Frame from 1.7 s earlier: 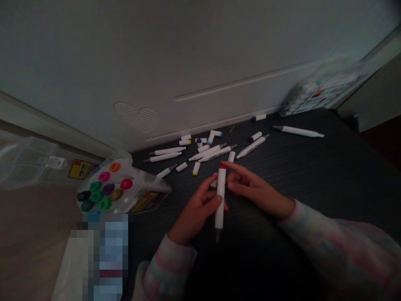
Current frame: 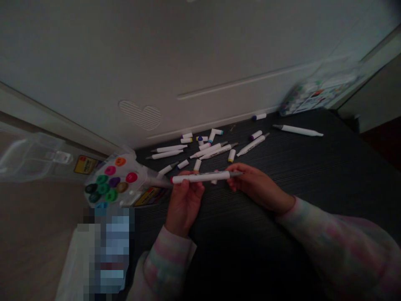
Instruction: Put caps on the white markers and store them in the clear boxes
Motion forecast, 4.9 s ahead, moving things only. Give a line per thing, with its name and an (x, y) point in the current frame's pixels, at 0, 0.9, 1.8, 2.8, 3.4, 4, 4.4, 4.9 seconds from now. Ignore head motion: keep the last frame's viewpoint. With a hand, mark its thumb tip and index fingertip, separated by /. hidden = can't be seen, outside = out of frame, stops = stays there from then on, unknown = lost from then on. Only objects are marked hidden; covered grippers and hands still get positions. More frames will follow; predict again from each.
white marker with red cap: (206, 177) (226, 177) (232, 173) (237, 182) (239, 182) stops
left hand: (189, 180)/(188, 174) (216, 192)/(210, 170) (198, 179)/(207, 186) (214, 189)/(210, 200) (220, 195)/(212, 212) (218, 193)/(220, 209) (223, 195)/(225, 206) (223, 197)/(224, 206)
right hand: (231, 172)/(226, 174) (236, 172)/(226, 172) (244, 165)/(236, 166) (243, 165)/(237, 176) (242, 164)/(240, 177) (243, 164)/(242, 175) stops

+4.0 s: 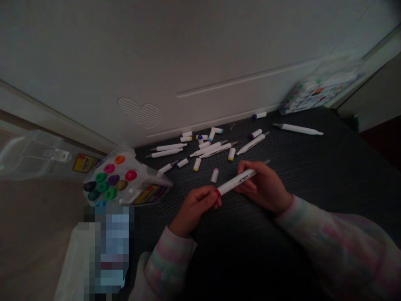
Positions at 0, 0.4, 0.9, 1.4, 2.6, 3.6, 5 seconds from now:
left hand: (218, 191)/(219, 207) (223, 194)/(225, 204) (223, 195)/(224, 204) (225, 199)/(225, 205) (227, 198)/(224, 203) (224, 197)/(222, 195) (223, 195)/(220, 195)

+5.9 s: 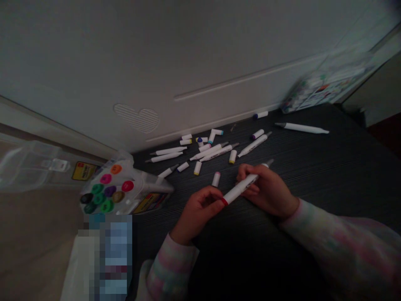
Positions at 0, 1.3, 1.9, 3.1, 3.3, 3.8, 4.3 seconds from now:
left hand: (227, 202)/(223, 202) (227, 201)/(224, 204) (229, 204)/(224, 205) (226, 203)/(222, 215) (226, 203)/(223, 215) (231, 210)/(224, 220) (233, 213)/(226, 222)

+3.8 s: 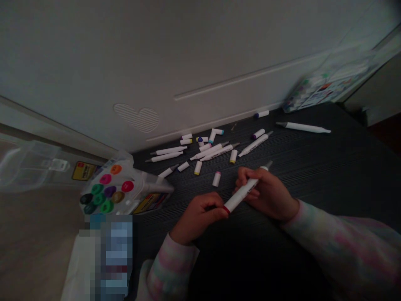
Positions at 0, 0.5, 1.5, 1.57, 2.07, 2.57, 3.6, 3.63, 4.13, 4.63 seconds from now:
open clear box of colored markers: (126, 189) (126, 189) (126, 189) (126, 189) (126, 189) (126, 189) (125, 195) (126, 194) (154, 194) (176, 200)
left hand: (232, 211)/(225, 220) (234, 214)/(227, 223) (239, 218)/(231, 228) (238, 218)/(232, 228) (237, 214)/(231, 226) (234, 209)/(231, 212) (153, 193)/(106, 202) (153, 193)/(108, 201) (176, 197)/(141, 189) (198, 207)/(153, 198)

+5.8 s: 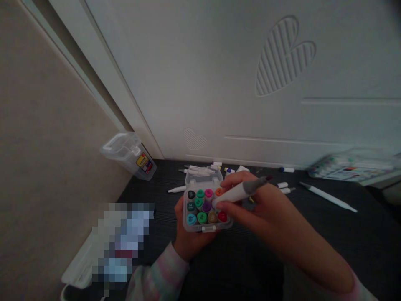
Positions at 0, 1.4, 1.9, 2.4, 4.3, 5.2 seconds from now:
white marker with red cap: (241, 191) (281, 161) (236, 195) (229, 202) hidden (233, 205)
open clear box of colored markers: (207, 207) (196, 203) (184, 197) (172, 191) (193, 209) (171, 188)
left hand: (220, 222)/(197, 198) (209, 215)/(188, 200) unknown
right hand: (221, 202)/(220, 194) (275, 161)/(269, 158) (236, 200)/(230, 199) (232, 205)/(222, 203) (217, 210)/(213, 208) (257, 161)/(253, 163)

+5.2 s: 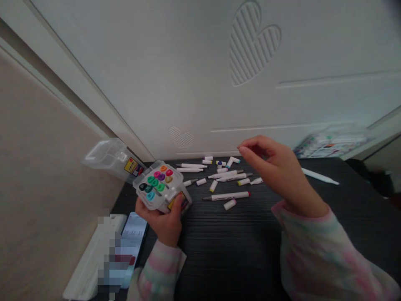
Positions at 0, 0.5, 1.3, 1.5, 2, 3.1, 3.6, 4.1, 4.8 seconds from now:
open clear box of colored markers: (162, 189) (154, 186) (153, 187) (153, 187) (152, 188) stops
uncapped white marker: (235, 177) (235, 177) (235, 177) (235, 177) (233, 177) (283, 146) (367, 116) outside outside
left hand: (180, 194)/(145, 192) (172, 189)/(135, 192) (171, 191)/(135, 194) (172, 191)/(135, 194) (171, 191)/(134, 194) (172, 193)/(133, 195) (168, 202)/(125, 205) (172, 200)/(124, 203) (167, 198)/(119, 202)
right hand: (240, 151)/(237, 153) (224, 174)/(221, 173) (236, 170)/(232, 171) (228, 177)/(229, 175) (227, 177)/(228, 175) (273, 132)/(268, 134) (367, 110)/(362, 111) outside outside

